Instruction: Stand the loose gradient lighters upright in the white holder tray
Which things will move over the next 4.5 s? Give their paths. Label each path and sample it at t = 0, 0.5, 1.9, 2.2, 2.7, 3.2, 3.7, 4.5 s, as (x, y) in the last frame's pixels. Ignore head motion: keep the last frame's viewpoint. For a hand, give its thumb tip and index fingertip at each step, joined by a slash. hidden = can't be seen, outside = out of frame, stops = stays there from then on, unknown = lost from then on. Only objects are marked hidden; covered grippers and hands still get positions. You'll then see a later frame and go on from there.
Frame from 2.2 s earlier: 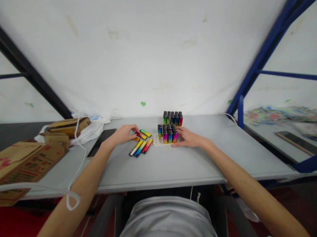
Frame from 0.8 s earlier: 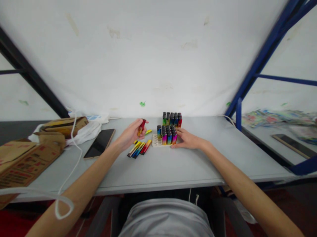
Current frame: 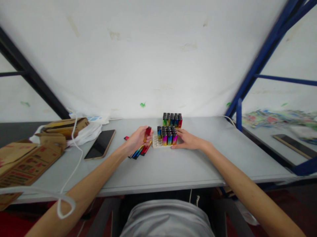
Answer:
red and gold gradient lighter: (147, 134) (158, 132) stops
green and gold gradient lighter: (147, 134) (147, 134) (147, 134) (147, 134) (145, 133) (132, 121) (142, 130) (143, 131)
left hand: (150, 127)/(151, 135) (159, 132)/(159, 132) (139, 149)/(132, 148) (138, 151)/(130, 151) (143, 136)/(142, 135) (134, 116)/(134, 118) (143, 122)/(145, 132) (146, 127)/(144, 135)

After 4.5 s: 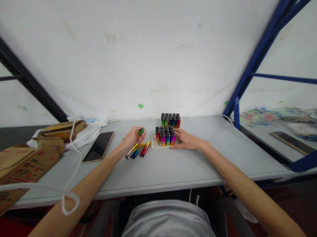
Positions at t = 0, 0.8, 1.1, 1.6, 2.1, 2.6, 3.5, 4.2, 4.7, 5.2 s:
green and gold gradient lighter: (141, 132) (157, 134) (157, 138) stops
red and gold gradient lighter: (131, 142) (131, 142) (131, 142) (131, 142) (131, 141) (130, 140) (142, 133) (142, 137) (146, 136) (156, 138)
left hand: (144, 128)/(143, 136) (157, 137)/(159, 134) (158, 140)/(160, 135) (157, 137)/(158, 136) (150, 133)/(153, 128) (130, 143)/(131, 141) (147, 132)/(148, 135) (146, 131)/(142, 141) (149, 128)/(151, 135) (157, 140)/(158, 137)

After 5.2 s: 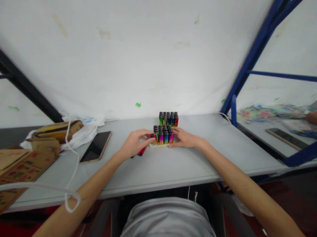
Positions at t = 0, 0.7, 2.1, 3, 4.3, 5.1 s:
blue and gold gradient lighter: (135, 151) (135, 151) (135, 151) (139, 140) (143, 127) (146, 129)
left hand: (155, 139)/(156, 136) (156, 139)/(157, 138) (136, 135)/(135, 133) (138, 143)/(137, 142) (145, 121)/(145, 130) (151, 124)/(151, 127)

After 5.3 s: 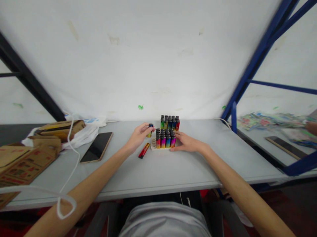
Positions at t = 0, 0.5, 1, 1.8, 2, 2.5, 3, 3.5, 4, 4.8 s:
black and gold gradient lighter: (127, 154) (127, 154) (127, 154) (127, 154) (127, 154) (131, 141) (139, 130) (140, 128) (139, 129) (140, 130)
left hand: (154, 128)/(154, 128) (155, 132)/(155, 127) (157, 137)/(156, 136) (148, 148)/(145, 142) (148, 150)/(141, 145) (134, 144)/(132, 141) (146, 130)/(145, 127) (146, 128)/(142, 136) (148, 126)/(136, 135) (146, 131)/(138, 138)

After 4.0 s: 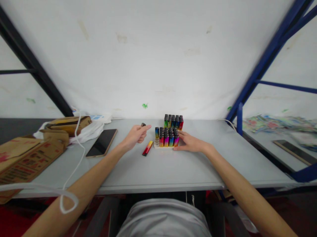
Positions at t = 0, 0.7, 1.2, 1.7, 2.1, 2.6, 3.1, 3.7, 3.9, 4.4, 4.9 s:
black and gold gradient lighter: (143, 126) (143, 128) (144, 129) (143, 128) (147, 130) (149, 133) (155, 135) stops
red and gold gradient lighter: (148, 148) (148, 148) (148, 148) (148, 148) (148, 148) (148, 148) (148, 148) (148, 148) (148, 148) (143, 132) (142, 130)
left hand: (151, 124)/(140, 133) (150, 129)/(141, 135) (153, 128)/(142, 137) (150, 128)/(143, 136) (156, 132)/(151, 131) (155, 128)/(153, 129) (157, 134)/(160, 132) (150, 132)/(151, 130) (149, 145)/(142, 145) (146, 134)/(143, 135) (148, 126)/(145, 128)

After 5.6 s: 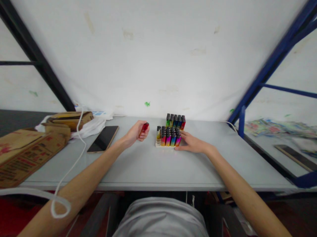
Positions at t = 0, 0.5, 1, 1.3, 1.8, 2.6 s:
red and gold gradient lighter: (144, 129) (147, 132) (149, 133) (151, 130) (157, 135) (159, 135)
left hand: (148, 123)/(146, 131) (151, 128)/(148, 133) (154, 124)/(154, 132) (156, 127)/(155, 130) (158, 133)/(160, 131) (160, 144)/(159, 125)

